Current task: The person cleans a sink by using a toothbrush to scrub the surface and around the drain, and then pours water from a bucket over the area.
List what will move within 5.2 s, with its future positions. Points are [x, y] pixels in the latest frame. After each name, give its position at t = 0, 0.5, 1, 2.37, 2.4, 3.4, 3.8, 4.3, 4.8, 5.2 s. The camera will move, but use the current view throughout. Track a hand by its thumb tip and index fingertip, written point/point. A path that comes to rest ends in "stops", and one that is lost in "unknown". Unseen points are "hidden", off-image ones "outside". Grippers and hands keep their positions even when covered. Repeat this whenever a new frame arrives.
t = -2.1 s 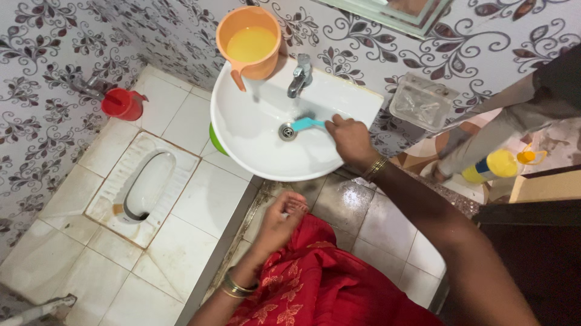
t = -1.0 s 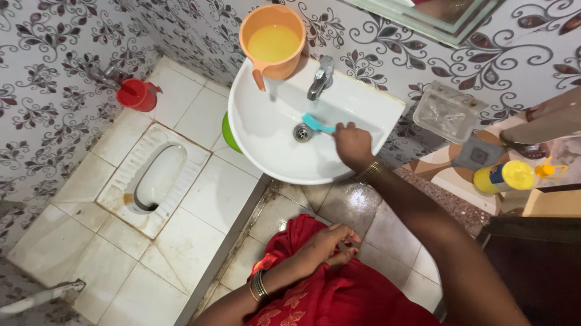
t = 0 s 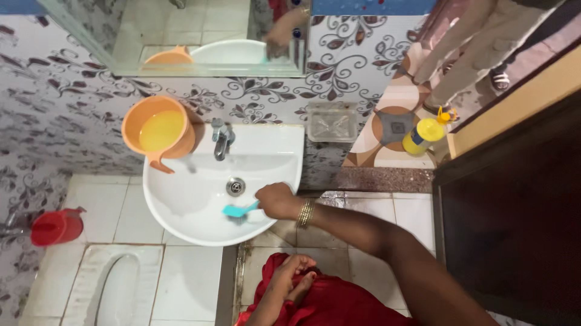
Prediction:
turquoise scrub brush: [244, 210] [258, 176] [262, 207] [214, 181] [210, 183] [280, 177] [262, 175] [281, 173] [269, 175] [279, 190]
left hand: [310, 274]/[311, 262] [314, 277]/[316, 255] [327, 276]/[331, 252] [309, 271]/[305, 240] [308, 270]/[305, 241] [263, 158]/[234, 146] [290, 203]/[266, 177] [251, 189]/[221, 175] [259, 191]/[233, 171] [273, 209]/[246, 185]
right hand: [261, 207]/[263, 204] [276, 180]/[274, 179] [282, 207]/[287, 204] [228, 191]/[234, 187] [226, 193]/[231, 190] [300, 180]/[297, 179] [276, 179]/[276, 178] [300, 182]/[298, 180] [286, 178]/[286, 178] [300, 185]/[299, 185]

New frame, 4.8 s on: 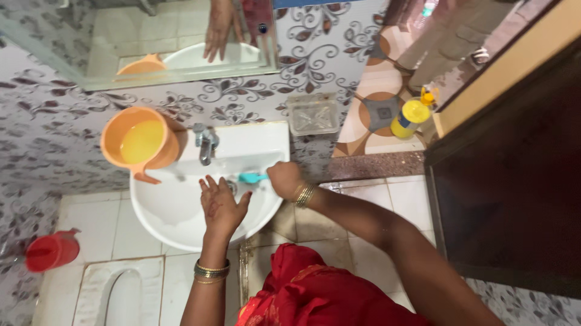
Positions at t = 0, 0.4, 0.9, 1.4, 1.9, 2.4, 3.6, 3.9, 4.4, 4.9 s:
turquoise scrub brush: [257, 177] [268, 190] [266, 188] [209, 206] [203, 225] [248, 212] [272, 200] [269, 169] [213, 179] [248, 165]
left hand: [249, 194]/[220, 179] [263, 210]/[233, 191] [303, 265]/[277, 238] [291, 273]/[264, 250] [290, 275]/[265, 255] [295, 276]/[272, 258] [296, 276]/[275, 262] [292, 277]/[271, 262] [288, 280]/[267, 265] [306, 273]/[286, 257]
right hand: [275, 178]/[275, 178] [288, 182]/[287, 183] [286, 181]/[286, 180] [231, 205]/[228, 198] [229, 227]/[226, 220] [266, 210]/[264, 204] [295, 191]/[294, 186] [283, 156]/[285, 153] [244, 181]/[229, 173] [276, 161]/[268, 152]

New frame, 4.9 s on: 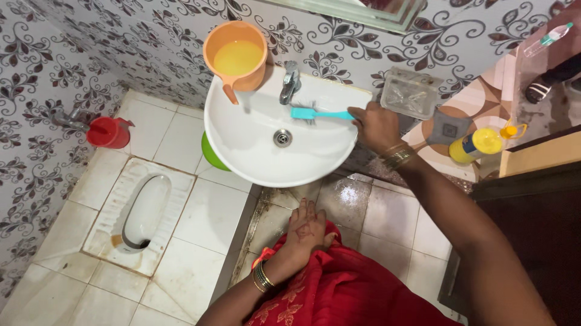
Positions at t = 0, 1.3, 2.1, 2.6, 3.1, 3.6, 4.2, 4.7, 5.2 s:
turquoise scrub brush: [324, 114] [329, 93] [353, 92] [333, 81] [323, 78] [348, 85] [354, 92] [336, 89] [310, 78]
left hand: [333, 237]/[318, 215] [332, 235]/[316, 215] [332, 238]/[317, 218] [332, 236]/[317, 215] [330, 237]/[313, 215] [330, 238]/[315, 219] [330, 236]/[316, 215] [336, 230]/[340, 216] [336, 229]/[341, 222]
right hand: [353, 122]/[349, 110] [345, 114]/[347, 102] [380, 107]/[375, 95] [360, 96]/[354, 81] [350, 91]/[344, 84] [379, 102]/[374, 94] [391, 112]/[382, 99] [370, 110]/[364, 98] [344, 99]/[334, 86]

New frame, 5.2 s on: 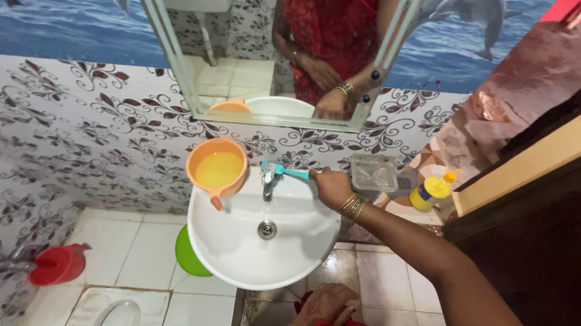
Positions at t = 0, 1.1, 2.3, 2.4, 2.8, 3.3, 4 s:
turquoise scrub brush: [290, 171] [325, 181] [314, 183] [323, 184] [287, 177] [319, 188] [333, 196]
left hand: [352, 310]/[354, 300] [334, 302]/[334, 295] [349, 311]/[350, 301] [344, 311]/[345, 299] [347, 309]/[348, 300] [350, 311]/[349, 299] [352, 311]/[351, 300]
right hand: [323, 183]/[311, 174] [358, 200]/[349, 185] [342, 203]/[337, 188] [353, 206]/[347, 193] [314, 190]/[308, 182] [344, 213]/[339, 197] [357, 222]/[352, 204]

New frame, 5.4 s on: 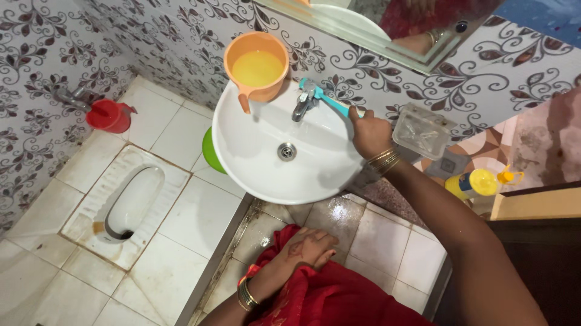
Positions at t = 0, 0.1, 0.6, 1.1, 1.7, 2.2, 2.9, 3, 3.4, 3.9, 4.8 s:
turquoise scrub brush: [330, 101] [329, 102] [331, 104] [335, 103] [351, 126] [341, 129] [331, 111] [329, 110] [326, 112] [328, 114] [316, 116]
left hand: [332, 252]/[335, 242] [332, 252]/[335, 242] [331, 250]/[335, 239] [332, 252]/[334, 242] [331, 252]/[334, 240] [333, 251]/[335, 240] [328, 252]/[330, 242] [326, 251]/[328, 241] [326, 251]/[329, 240] [327, 250]/[329, 239] [322, 249]/[323, 238]
right hand: [359, 126]/[352, 107] [359, 126]/[351, 109] [366, 128]/[360, 117] [367, 126]/[362, 116] [383, 152]/[379, 139] [378, 147]/[368, 132] [374, 107]/[358, 99] [372, 105]/[355, 98] [369, 109]/[353, 103] [377, 115]/[358, 106] [362, 118]/[346, 111]

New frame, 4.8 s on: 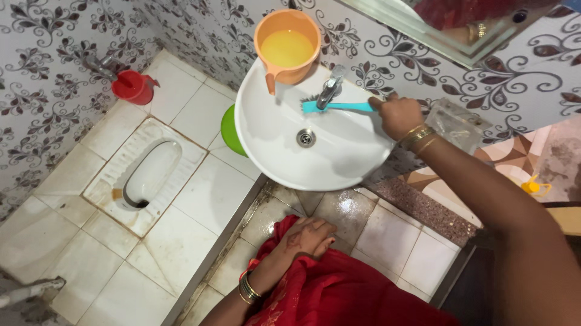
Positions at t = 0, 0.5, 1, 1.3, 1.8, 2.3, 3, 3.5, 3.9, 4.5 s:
turquoise scrub brush: [339, 106] [335, 104] [352, 110] [331, 107] [371, 126] [368, 123] [364, 100] [352, 82] [388, 108] [377, 141]
left hand: [332, 241]/[334, 231] [335, 241]/[337, 230] [336, 240]/[338, 231] [336, 240]/[338, 230] [339, 238]/[342, 228] [346, 236]/[350, 226] [355, 246]/[358, 234] [352, 246]/[357, 236] [289, 147]/[289, 139] [276, 66]/[284, 82]
right hand: [387, 112]/[371, 103] [383, 113]/[366, 101] [397, 123]/[384, 108] [375, 122]/[360, 108] [418, 143]/[401, 127] [394, 154]/[395, 143] [399, 133]/[394, 114] [387, 104]/[379, 85] [419, 142]/[418, 122] [395, 177]/[403, 163]

